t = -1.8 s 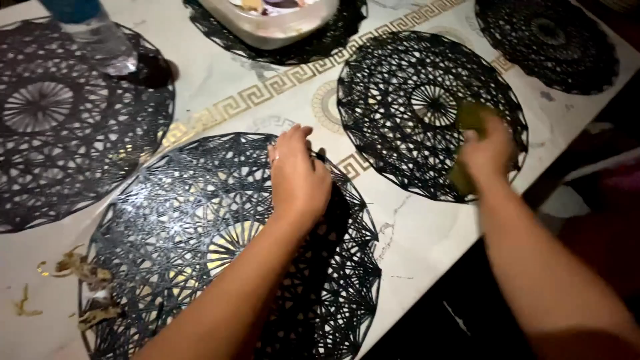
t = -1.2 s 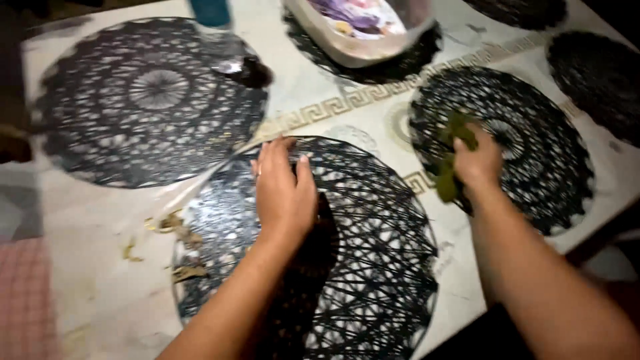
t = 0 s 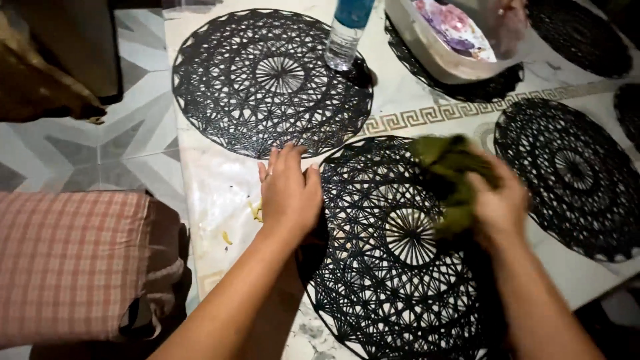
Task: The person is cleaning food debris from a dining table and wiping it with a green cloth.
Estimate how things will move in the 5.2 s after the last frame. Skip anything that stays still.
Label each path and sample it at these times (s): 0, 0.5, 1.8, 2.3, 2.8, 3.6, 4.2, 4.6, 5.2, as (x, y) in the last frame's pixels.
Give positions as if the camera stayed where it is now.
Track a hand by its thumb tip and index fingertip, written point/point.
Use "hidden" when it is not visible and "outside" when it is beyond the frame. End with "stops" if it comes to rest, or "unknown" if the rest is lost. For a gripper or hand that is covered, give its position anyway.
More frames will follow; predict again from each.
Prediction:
green cloth: (452, 178) (377, 203) (381, 217) (353, 163) (247, 163) (288, 201) (436, 262) (373, 251) (295, 198)
left hand: (313, 167)/(302, 149) (321, 186)/(313, 168) (250, 220)/(244, 200) (219, 212)/(211, 193) (190, 210)/(184, 189) (187, 211)/(184, 191) (178, 214)/(186, 193) (181, 217)/(187, 196) (171, 220)/(177, 196)
right hand: (467, 175)/(473, 150) (387, 204)/(390, 180) (374, 231)/(379, 215) (351, 180)/(365, 159) (253, 187)/(246, 157) (309, 221)/(304, 197) (428, 268)/(445, 250) (385, 248)/(400, 230) (297, 186)/(296, 168)

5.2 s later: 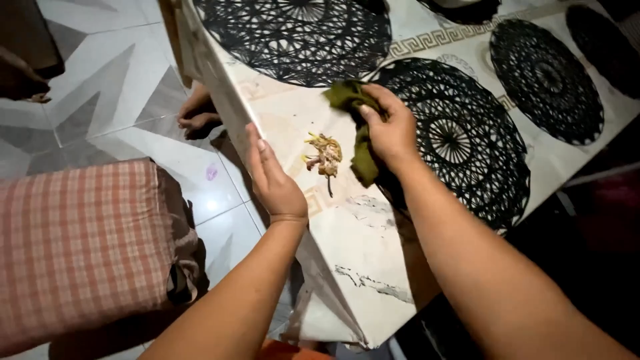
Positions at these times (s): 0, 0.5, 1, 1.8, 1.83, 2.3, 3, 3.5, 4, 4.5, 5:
green cloth: (357, 120) (379, 112) (327, 95) (266, 137) (271, 138) (266, 112) (264, 126) (259, 98) (390, 144) (444, 188) (343, 202)
pile of food scraps: (324, 156) (324, 156) (324, 156) (273, 175) (274, 174) (271, 175) (271, 183) (271, 180) (269, 179) (273, 176) (282, 182)
left hand: (261, 145)/(252, 124) (256, 150)/(255, 130) (257, 147)/(253, 127) (230, 160)/(248, 131) (231, 160)/(249, 132) (236, 162)/(252, 141) (243, 167)/(258, 151) (246, 164)/(260, 146) (244, 162)/(262, 147) (248, 156)/(265, 139) (261, 158)/(279, 142)
right hand: (359, 108)/(357, 89) (385, 98)/(385, 76) (329, 128)/(328, 108) (280, 142)/(271, 128) (289, 134)/(281, 119) (282, 144)/(272, 124) (279, 115)/(271, 102) (278, 115)/(271, 103) (368, 180)/(368, 158) (469, 187)/(473, 171) (365, 200)/(362, 182)

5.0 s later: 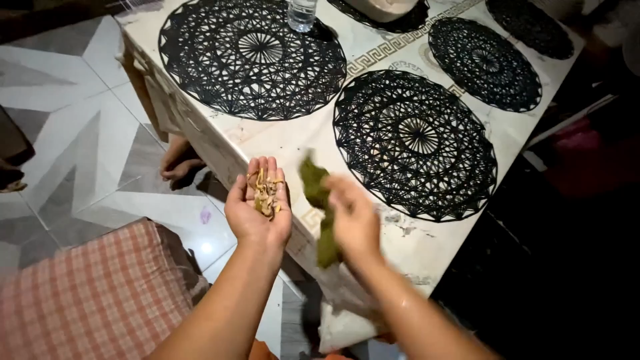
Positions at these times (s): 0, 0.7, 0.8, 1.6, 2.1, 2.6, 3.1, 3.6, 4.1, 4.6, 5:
green cloth: (320, 200) (408, 177) (408, 177) (408, 177) (408, 177) (408, 177) (408, 177) (408, 177) (408, 177) (408, 177) (362, 186)
pile of food scraps: (265, 194) (297, 186) (308, 183) (329, 188) (342, 185) (354, 180) (354, 178) (351, 176) (345, 174) (333, 176) (309, 170)
round black lace placemat: (417, 135) (421, 142) (424, 142) (417, 142) (416, 141) (413, 137) (423, 147) (413, 161) (409, 167) (427, 148) (427, 148)
left hand: (241, 176)/(255, 159) (278, 165)/(295, 149) (289, 164)/(306, 149) (314, 167)/(331, 154) (331, 165)/(347, 153) (344, 160)/(359, 149) (344, 159)/(359, 148) (338, 154)/(354, 144) (330, 153)/(346, 141) (318, 157)/(336, 145) (290, 152)/(308, 139)
right hand: (339, 195)/(334, 179) (464, 190)/(483, 200) (463, 189)/(481, 198) (460, 190)/(483, 195) (468, 190)/(483, 195) (492, 183)/(487, 189) (462, 212)/(477, 204) (446, 237)/(454, 237) (442, 218)/(461, 252) (432, 190)/(462, 212) (383, 200)/(365, 173)

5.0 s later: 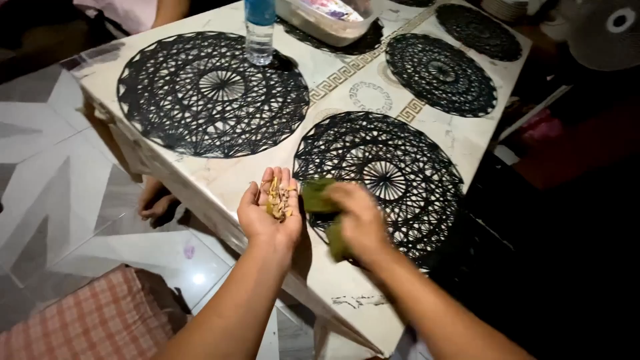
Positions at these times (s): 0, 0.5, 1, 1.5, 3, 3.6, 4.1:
green cloth: (325, 208) (339, 158) (287, 146) (308, 166) stops
pile of food scraps: (277, 199) (244, 202) (230, 170) (230, 152) (224, 124) (236, 120) (243, 110)
round black lace placemat: (220, 85) (220, 85) (220, 85) (254, 73) (264, 68) (278, 72) (270, 67)
plastic water bottle with blue label: (260, 23) (260, 23) (260, 23) (260, 23) outside outside outside
left hand: (254, 185)/(270, 170) (219, 192)/(233, 173) (204, 163)/(217, 146) (210, 136)/(226, 126) (206, 110)/(219, 99) (218, 104)/(234, 97) (224, 95)/(240, 88)
right hand: (352, 217)/(330, 194) (334, 169)/(339, 158) (282, 136)/(287, 118) (321, 101)/(331, 107) (324, 76)/(336, 88) (338, 59)/(349, 57) (332, 82)/(342, 82)

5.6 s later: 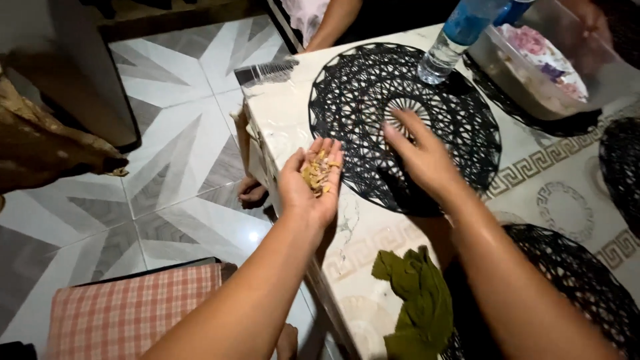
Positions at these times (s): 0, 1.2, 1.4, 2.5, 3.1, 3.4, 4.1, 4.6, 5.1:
green cloth: (418, 300) (341, 238) (439, 227) (278, 161) (277, 142) (287, 122) (383, 145) (397, 192) (397, 192)
pile of food scraps: (318, 173) (287, 255) (291, 255) (237, 185) (231, 134) (245, 106) (331, 101) (451, 197) (609, 339)
left hand: (300, 153)/(320, 141) (269, 238)/(288, 226) (274, 236)/(293, 226) (216, 169)/(233, 152) (213, 122)/(228, 106) (226, 91)/(241, 77) (324, 77)/(341, 73) (446, 172)/(471, 170) (619, 310)/outside
right hand: (387, 130)/(392, 112) (382, 206)/(368, 188) (453, 197)/(475, 186) (266, 145)/(273, 123) (262, 119)/(267, 101) (276, 88)/(281, 70) (383, 79)/(379, 80) (509, 206)/(506, 204) outside

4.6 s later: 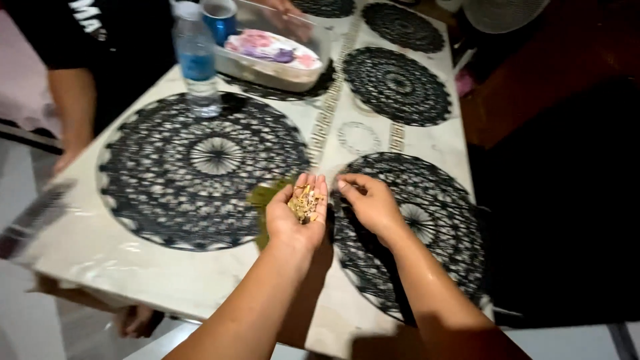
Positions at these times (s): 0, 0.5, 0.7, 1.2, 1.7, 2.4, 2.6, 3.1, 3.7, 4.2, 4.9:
pile of food scraps: (305, 202) (432, 217) (485, 232) (565, 251) outside outside outside (638, 239) (598, 200) (572, 199) (565, 202)
black dining chair: (565, 215) (565, 215) (565, 215) (565, 215) (565, 215) outside outside outside (635, 203) (589, 201) (583, 201)
left hand: (289, 188)/(303, 175) (424, 198)/(439, 189) (479, 209)/(496, 204) (562, 228)/(580, 228) (639, 228)/outside outside outside (634, 221)/outside (594, 184)/(602, 178) (569, 185)/(577, 176) (560, 185)/(569, 177)
right hand: (340, 184)/(338, 181) (475, 210)/(468, 204) (533, 224)/(524, 217) outside outside outside outside outside outside outside outside

